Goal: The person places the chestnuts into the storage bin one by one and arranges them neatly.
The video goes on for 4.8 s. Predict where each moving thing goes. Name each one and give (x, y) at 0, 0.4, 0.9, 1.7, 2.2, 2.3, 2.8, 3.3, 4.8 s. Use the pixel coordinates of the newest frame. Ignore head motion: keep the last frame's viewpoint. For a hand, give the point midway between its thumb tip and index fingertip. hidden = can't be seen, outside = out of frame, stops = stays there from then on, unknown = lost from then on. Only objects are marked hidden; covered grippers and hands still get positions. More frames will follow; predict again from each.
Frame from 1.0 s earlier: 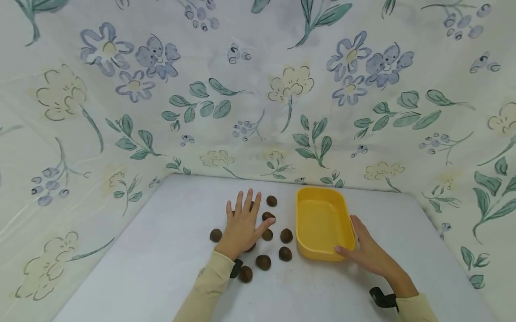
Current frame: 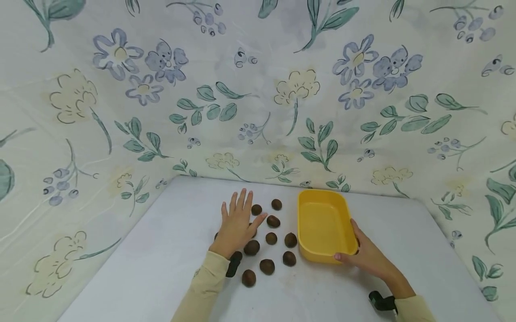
brown chestnut: (221, 237) (221, 237) (221, 237) (220, 238) (221, 238) (221, 237) (221, 235) (236, 223) (302, 219)
left hand: (245, 201) (229, 196) (206, 214) (206, 235) (209, 237) (209, 237) (209, 235) (223, 223) (287, 220)

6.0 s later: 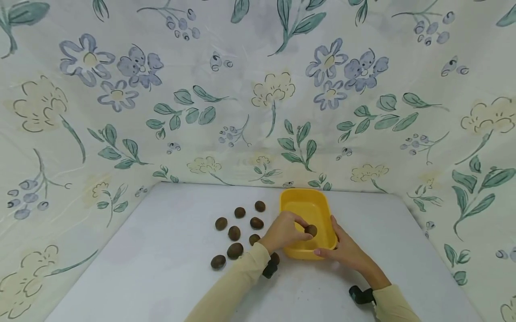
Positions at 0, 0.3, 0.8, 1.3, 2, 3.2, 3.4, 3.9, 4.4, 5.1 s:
brown chestnut: (310, 231) (314, 234) (317, 240) stops
left hand: (297, 232) (300, 236) (302, 240) (303, 244) (304, 245) (284, 227) (263, 225) (216, 228) (202, 243) (205, 257)

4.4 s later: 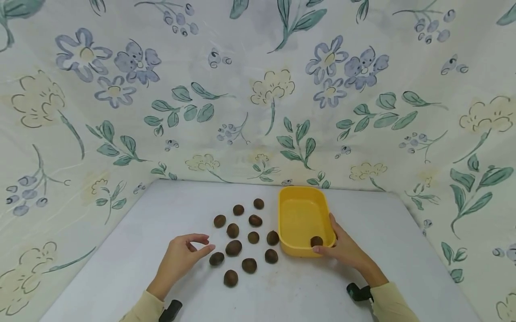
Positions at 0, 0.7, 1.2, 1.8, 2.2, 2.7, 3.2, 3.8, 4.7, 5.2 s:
brown chestnut: (216, 259) (217, 258) (218, 257) (217, 255) (215, 249) (224, 237) (242, 230) (263, 222) (291, 225) (301, 232)
left hand: (200, 241) (204, 254) (207, 259) (206, 257) (203, 251) (212, 239) (228, 231) (249, 225) (276, 226) (286, 233)

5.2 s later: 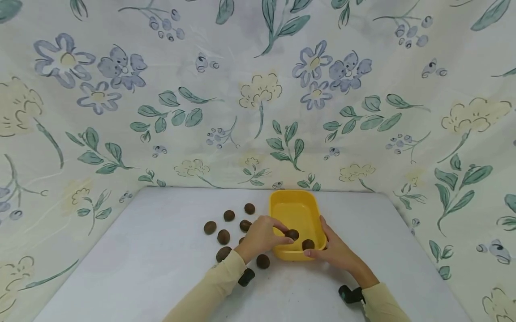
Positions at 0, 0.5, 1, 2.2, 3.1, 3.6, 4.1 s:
brown chestnut: (292, 235) (293, 241) (294, 244) stops
left hand: (277, 236) (278, 242) (280, 244) (282, 244) (244, 210) (210, 202) (197, 208)

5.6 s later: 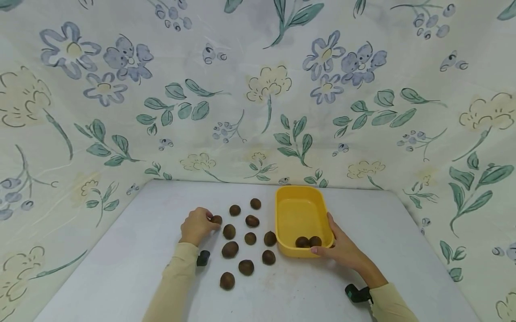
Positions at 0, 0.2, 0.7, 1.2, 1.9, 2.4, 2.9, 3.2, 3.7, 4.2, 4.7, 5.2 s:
brown chestnut: (216, 220) (216, 220) (217, 212) (227, 202) (247, 204) (265, 213) (277, 221) (282, 227) (287, 230) (290, 233) (291, 238) (292, 240)
left hand: (204, 222) (203, 222) (203, 215) (213, 204) (232, 206) (251, 214) (262, 223) (267, 229) (273, 231) (275, 233) (275, 237) (276, 238)

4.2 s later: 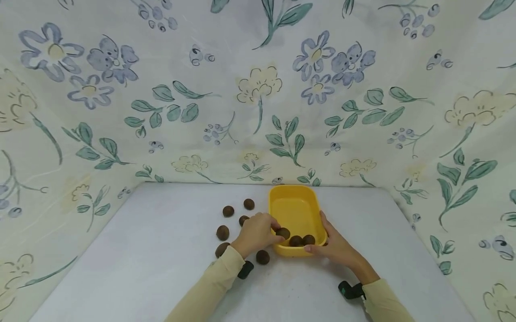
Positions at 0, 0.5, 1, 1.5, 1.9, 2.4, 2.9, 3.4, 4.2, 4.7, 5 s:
left hand: (269, 234) (269, 238) (270, 239) (271, 239) (266, 224) (234, 219) (207, 227) (206, 241) (212, 251) (211, 250) (210, 246)

